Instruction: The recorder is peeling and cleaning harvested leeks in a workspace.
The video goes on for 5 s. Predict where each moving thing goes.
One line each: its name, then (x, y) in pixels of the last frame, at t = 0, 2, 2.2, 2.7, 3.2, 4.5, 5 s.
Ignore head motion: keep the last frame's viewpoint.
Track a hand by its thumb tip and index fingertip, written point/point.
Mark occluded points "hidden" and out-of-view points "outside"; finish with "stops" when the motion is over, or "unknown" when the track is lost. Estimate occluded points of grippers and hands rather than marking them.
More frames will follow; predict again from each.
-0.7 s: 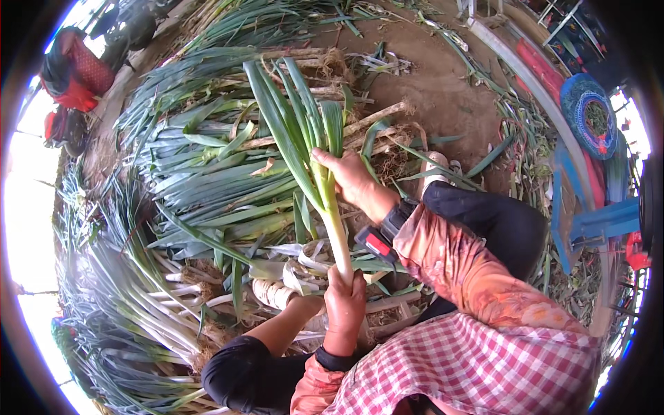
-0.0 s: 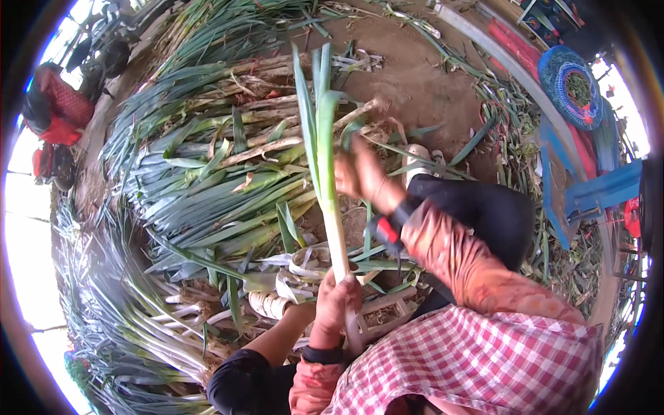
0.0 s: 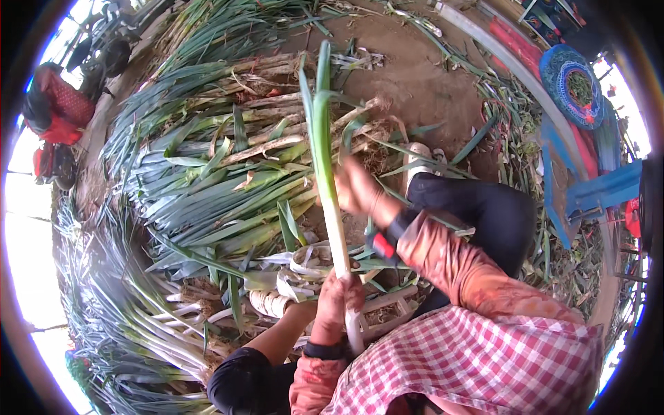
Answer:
thick peeled leek with white stalk: (329, 202) (286, 200) (219, 226) (123, 367) hidden hidden hidden
leek with dirty skin and roots: hidden hidden hidden hidden (237, 233) (250, 216) (263, 223)
thin yellow-green leek stalk: hidden hidden hidden hidden hidden (242, 184) (385, 74)
left hand: (345, 277)/(354, 270) (350, 297)/(339, 289) (312, 310)/(301, 303) (166, 392)/(155, 389) (151, 304)/(155, 276) (242, 265)/(245, 260) (264, 214)/(267, 215)
right hand: (337, 149)/(316, 165) (280, 194)/(285, 206) (213, 219)/(210, 221) (268, 243)/(270, 245) (322, 230)/(320, 228) (311, 204)/(312, 206) (448, 132)/(427, 136)

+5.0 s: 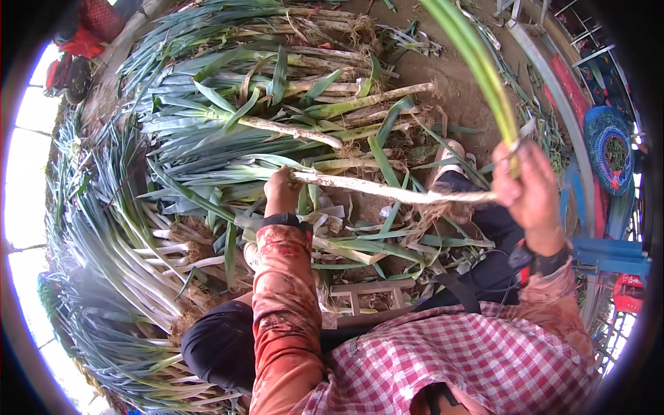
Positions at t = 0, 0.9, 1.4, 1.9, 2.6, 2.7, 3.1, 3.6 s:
leek with dirty skin and roots: (301, 176) (293, 183) (254, 129) (348, 112) (305, 150) (310, 147) (322, 142) (293, 153)
thin yellow-green leek stalk: (482, 67) (497, 115) stops
left hand: (281, 167)/(284, 168) (284, 185)/(286, 180) (270, 137)/(260, 98) (369, 241)/(362, 238) (303, 152)/(304, 148) (335, 174)/(340, 174) (332, 195)/(330, 194) (283, 147)/(283, 151)
right hand: (526, 148)/(505, 143) (400, 196)/(401, 172) (448, 233)/(438, 221) (428, 178)/(411, 198) (432, 236)/(413, 257) (426, 224)/(405, 244) (416, 221)/(397, 240) (403, 241)/(400, 244)

